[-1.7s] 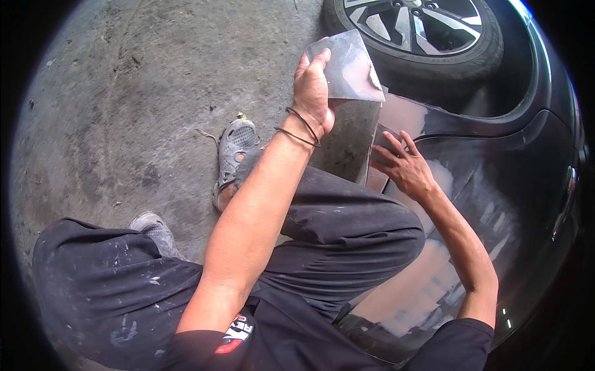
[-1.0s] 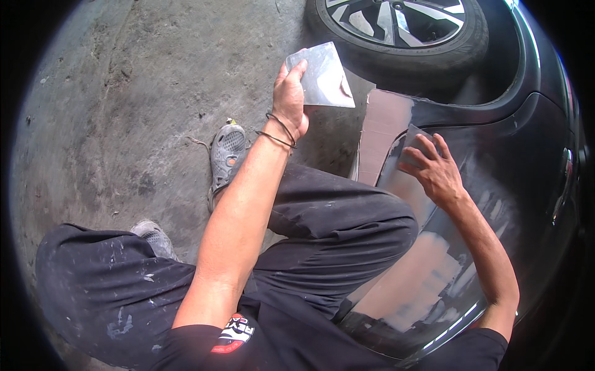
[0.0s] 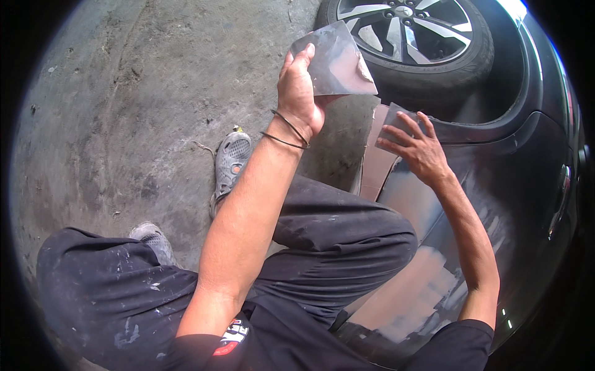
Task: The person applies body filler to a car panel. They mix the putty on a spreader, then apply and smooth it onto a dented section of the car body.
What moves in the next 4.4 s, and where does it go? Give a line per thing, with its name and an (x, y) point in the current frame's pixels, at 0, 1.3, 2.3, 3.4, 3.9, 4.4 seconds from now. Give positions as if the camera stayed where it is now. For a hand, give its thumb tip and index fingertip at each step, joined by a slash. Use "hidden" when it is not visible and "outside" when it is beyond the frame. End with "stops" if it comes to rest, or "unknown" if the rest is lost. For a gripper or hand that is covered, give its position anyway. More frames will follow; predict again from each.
large metal putty mixing plate: (337, 61) (335, 60) (357, 101) (287, 55) (287, 51) (291, 55)
small metal filler spreader: (397, 126) (387, 125) (398, 125) (354, 167) (398, 137) (394, 128)
left hand: (308, 45)/(317, 41) (309, 42)/(314, 33) (341, 89)/(344, 80) (259, 44)/(268, 40) (259, 38)/(271, 35) (265, 41)/(272, 36)
right hand: (406, 145)/(380, 138) (392, 150)/(373, 146) (404, 149)/(408, 115) (369, 181)/(352, 169) (405, 155)/(412, 118) (407, 142)/(392, 133)

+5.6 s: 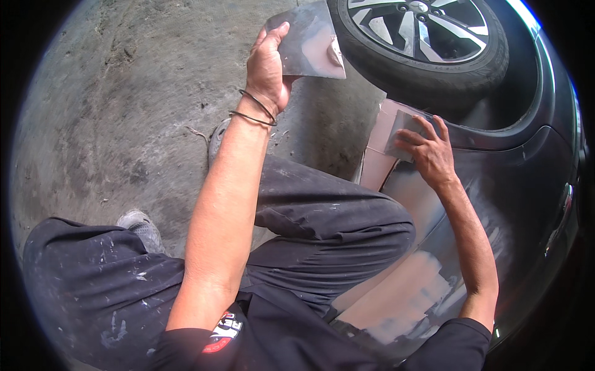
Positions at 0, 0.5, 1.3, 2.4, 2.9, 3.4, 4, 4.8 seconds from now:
large metal putty mixing plate: (308, 42) (339, 78) (348, 66) (347, 80) (373, 49) (328, 29) (306, 44) (309, 49)
small metal filler spreader: (403, 135) (425, 140) (380, 156) (429, 167) (440, 133) (445, 114) (428, 102) (430, 120)
left hand: (284, 23)/(293, 17) (326, 58)/(333, 53) (323, 47)/(331, 45) (329, 61)/(334, 58) (339, 27)/(355, 28) (292, 13)/(313, 13) (280, 28)/(299, 27) (283, 36)/(297, 32)
right hand: (412, 149)/(399, 144) (445, 155)/(426, 138) (384, 174)/(369, 168) (436, 183)/(419, 175) (451, 158)/(441, 127) (459, 126)/(449, 111) (443, 110)/(432, 100) (445, 129)/(431, 119)

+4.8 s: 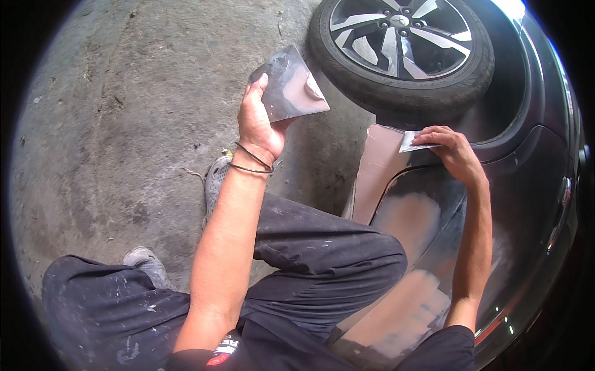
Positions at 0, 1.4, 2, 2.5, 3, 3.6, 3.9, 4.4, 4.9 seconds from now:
large metal putty mixing plate: (289, 85) (355, 95) (287, 57) (276, 58) (278, 64) (279, 71) stops
small metal filler spreader: (416, 141) (395, 97) (366, 121) (368, 121) (369, 122) (364, 123) (367, 121) stops
left hand: (262, 75)/(277, 68) (328, 79)/(340, 73) (248, 49)/(273, 36) (241, 52)/(259, 39) (246, 58)/(262, 47) (248, 63)/(266, 53) stops
right hand: (433, 148)/(418, 140) (406, 94)/(388, 80) (373, 113)/(365, 114) (375, 117)/(367, 117) (378, 117)/(369, 116) (372, 117)/(364, 117) (374, 120)/(366, 121) (375, 118)/(368, 116) (377, 113)/(367, 110)

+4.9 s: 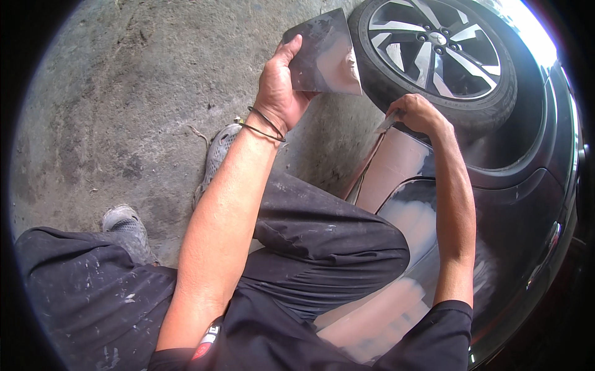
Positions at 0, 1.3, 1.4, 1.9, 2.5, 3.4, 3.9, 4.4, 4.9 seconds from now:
large metal putty mixing plate: (323, 54) (314, 69) (314, 68) (312, 69) (314, 72) (485, 339) hidden outside outside
small metal filler spreader: (388, 122) (389, 119) (388, 120) (392, 116) (406, 91) (551, 291) outside outside outside
left hand: (297, 36)/(313, 33) (291, 49)/(302, 49) (290, 49)/(301, 48) (289, 52)/(299, 48) (295, 55)/(302, 51) outside/(521, 288) unknown
right hand: (398, 118)/(389, 113) (396, 119)/(385, 120) (393, 119)/(382, 121) (398, 115)/(388, 113) (423, 98)/(412, 84) (549, 275)/(547, 300) outside outside outside

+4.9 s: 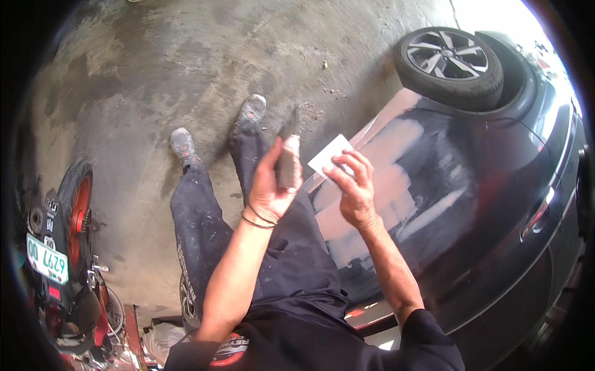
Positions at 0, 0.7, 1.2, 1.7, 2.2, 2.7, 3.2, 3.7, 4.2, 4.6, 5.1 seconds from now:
large metal putty mixing plate: (289, 150) (210, 186) (239, 192) (237, 167) (200, 129) hidden hidden hidden hidden (199, 159) (215, 136)
small metal filler spreader: (330, 157) (270, 228) (291, 211) (243, 166) (247, 164) (343, 154) (329, 159) (334, 170) (341, 187) (342, 183) (336, 181)
left hand: (278, 140)/(292, 139) (190, 182)/(197, 172) (223, 186)/(232, 174) (212, 155)/(233, 149) (176, 123)/(180, 111) unknown
right hand: (332, 181)/(323, 171) (279, 221)/(272, 213) (299, 205)/(294, 201) (262, 167)/(231, 165) (257, 153)/(235, 162) (350, 153)/(341, 148) (340, 157)/(326, 155) (345, 165)/(333, 164) (348, 185)/(341, 189) (348, 182)/(341, 183) (345, 182)/(336, 180)

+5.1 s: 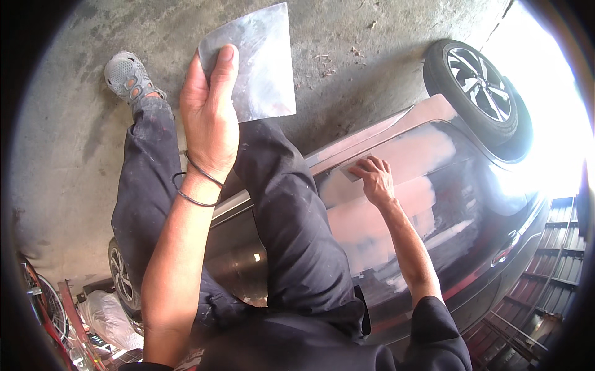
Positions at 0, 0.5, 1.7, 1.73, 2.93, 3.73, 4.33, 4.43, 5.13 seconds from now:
large metal putty mixing plate: (249, 67) (248, 58) (256, 52) (256, 53) (256, 47) (255, 51) (244, 52) (247, 53) (254, 45)
small metal filler spreader: (352, 171) (351, 168) (373, 159) (372, 159) (382, 158) (400, 146) (408, 167) (403, 165) (383, 151)
left hand: (227, 55)/(238, 45) (225, 44)/(237, 35) (230, 44)/(236, 27) (229, 44)/(235, 27) (225, 43)/(232, 25) (224, 48)/(228, 31) (212, 49)/(219, 31) (212, 52)/(219, 34) (218, 45)/(230, 23)
right hand: (363, 175)/(353, 169) (362, 172)/(351, 165) (380, 164)/(369, 157) (380, 164)/(369, 157) (394, 162)/(383, 157) (409, 150)/(397, 143) (418, 170)/(405, 168) (415, 170)/(402, 165) (395, 154)/(383, 149)

